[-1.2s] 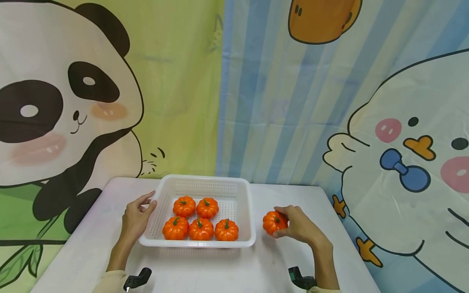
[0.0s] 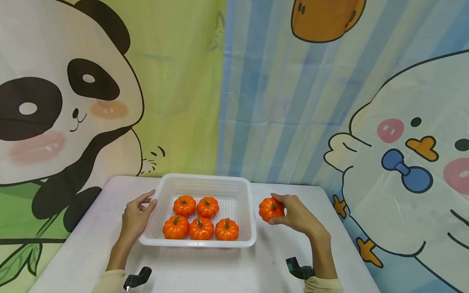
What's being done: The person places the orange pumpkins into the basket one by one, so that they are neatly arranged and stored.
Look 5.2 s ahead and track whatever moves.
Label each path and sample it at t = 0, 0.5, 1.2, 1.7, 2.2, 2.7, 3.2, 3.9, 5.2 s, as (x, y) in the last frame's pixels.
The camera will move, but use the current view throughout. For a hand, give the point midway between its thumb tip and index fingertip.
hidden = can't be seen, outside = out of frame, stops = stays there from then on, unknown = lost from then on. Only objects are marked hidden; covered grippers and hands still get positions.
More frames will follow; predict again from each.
small orange pumpkin: (271, 210) (266, 206) (253, 202) (242, 201) (236, 202) (233, 202) (232, 205) (231, 208) (229, 210)
right hand: (268, 210) (262, 206) (249, 202) (238, 201) (232, 203) (229, 203) (228, 205) (227, 209) (226, 210)

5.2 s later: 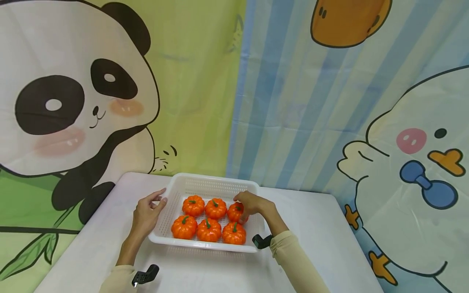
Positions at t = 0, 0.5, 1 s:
right hand: (234, 213) (236, 200) (258, 191)

